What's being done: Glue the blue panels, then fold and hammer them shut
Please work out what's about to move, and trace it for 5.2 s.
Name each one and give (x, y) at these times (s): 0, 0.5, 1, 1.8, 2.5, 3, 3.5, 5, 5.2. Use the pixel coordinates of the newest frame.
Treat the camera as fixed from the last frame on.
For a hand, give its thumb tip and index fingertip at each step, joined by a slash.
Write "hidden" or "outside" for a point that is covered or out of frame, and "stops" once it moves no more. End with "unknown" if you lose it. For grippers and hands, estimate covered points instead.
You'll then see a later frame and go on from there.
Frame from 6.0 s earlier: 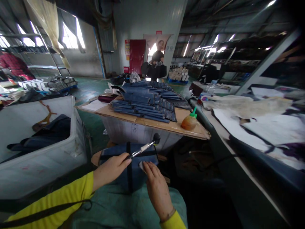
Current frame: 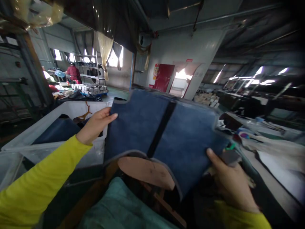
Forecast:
blue panel with black stripe: (162, 130) (139, 146) (150, 177) (151, 183) (149, 176) (151, 176) (151, 175) (149, 178) (149, 178)
small flat gray tool: (231, 157) (180, 142) (202, 164) (190, 201) (189, 202) (193, 202) (184, 183) (153, 171) (153, 172)
left hand: (120, 116)/(122, 111) (111, 153)/(112, 147) (119, 170)/(122, 162) (116, 158)/(116, 154) (168, 184)/(176, 179) (175, 184)/(179, 180) (179, 185)/(180, 185) (142, 183)/(149, 174) (143, 182)/(148, 174)
right hand: (206, 150)/(206, 144) (170, 143)/(174, 147) (190, 163)/(187, 158) (187, 199)/(183, 190) (186, 199)/(183, 190) (191, 199)/(186, 189) (187, 189)/(184, 179) (157, 178)/(153, 170) (157, 177)/(152, 170)

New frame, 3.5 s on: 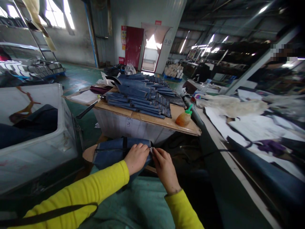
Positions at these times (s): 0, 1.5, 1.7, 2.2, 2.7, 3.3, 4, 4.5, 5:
blue panel with black stripe: (122, 155) (119, 159) (118, 160) (118, 161) (119, 155) (116, 160) (117, 153) (121, 154) (120, 157)
small flat gray tool: (152, 151) (123, 151) (122, 152) hidden hidden hidden hidden hidden (120, 154)
left hand: (148, 154)/(149, 153) (112, 166)/(119, 155) (112, 165)/(118, 155) (116, 157)/(120, 153) (115, 157)/(120, 152) (105, 158)/(109, 151) (87, 159)/(94, 152) (77, 135)/(81, 129) (93, 111)/(90, 111)
right hand: (155, 156)/(152, 148) (127, 156)/(122, 150) (126, 155)/(121, 151) (124, 153)/(119, 153) (124, 152)/(119, 148) (120, 154)/(115, 148) (98, 157)/(93, 149) (99, 155)/(93, 149) (125, 161)/(120, 152)

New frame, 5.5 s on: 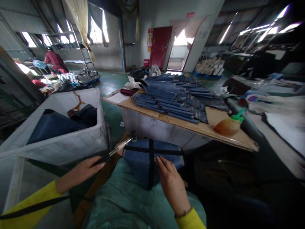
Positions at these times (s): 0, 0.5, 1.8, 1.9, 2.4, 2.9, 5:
small hammer: (113, 153) (118, 153) (141, 154) (144, 154) (162, 162) (172, 154) (136, 98)
blue panel with black stripe: (151, 162) (151, 163) (152, 164) (153, 163) (152, 165) (153, 163) (148, 148)
small flat gray tool: (156, 160) (158, 160) (162, 162) (162, 162) (164, 163) (164, 163) (176, 168)
left hand: (103, 161)/(106, 160) (104, 169)/(108, 168) unknown
right hand: (161, 168)/(156, 157) (164, 171)/(157, 159) (168, 173)/(162, 161) (168, 173)/(163, 160) (170, 174)/(164, 161) (170, 173)/(164, 161) (180, 173)/(172, 158)

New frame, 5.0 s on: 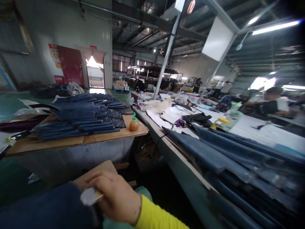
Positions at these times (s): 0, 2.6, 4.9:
blue panel with black stripe: hidden (203, 165) (69, 208)
small flat gray tool: (91, 197) (266, 120) (103, 156)
right hand: (97, 198)/(84, 190) (239, 125)/(229, 117) (101, 158)/(100, 158)

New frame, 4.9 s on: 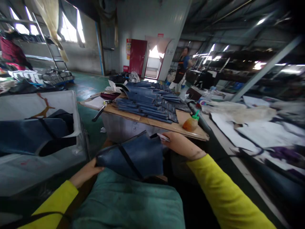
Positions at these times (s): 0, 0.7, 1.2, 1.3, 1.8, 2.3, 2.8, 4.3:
blue panel with black stripe: (132, 159) (137, 162) (138, 162) (139, 166) (135, 157) (135, 158) (135, 158) (130, 156)
small flat gray tool: (163, 137) (163, 146) (161, 146) (165, 150) (169, 165) (168, 150) (166, 148) hidden
left hand: (105, 164)/(105, 154) (106, 157)/(103, 147) (137, 134)/(139, 122) (152, 139)/(157, 127) (151, 163)/(157, 153) (149, 162)/(154, 152) (153, 162)/(157, 152) (149, 158)/(153, 152)
right hand: (162, 138)/(160, 138) (163, 149)/(159, 147) (161, 148)/(161, 150) (160, 151)/(164, 156) (166, 166)/(164, 157) (163, 149)/(160, 146) (162, 149)/(159, 147) (158, 157)/(154, 150)

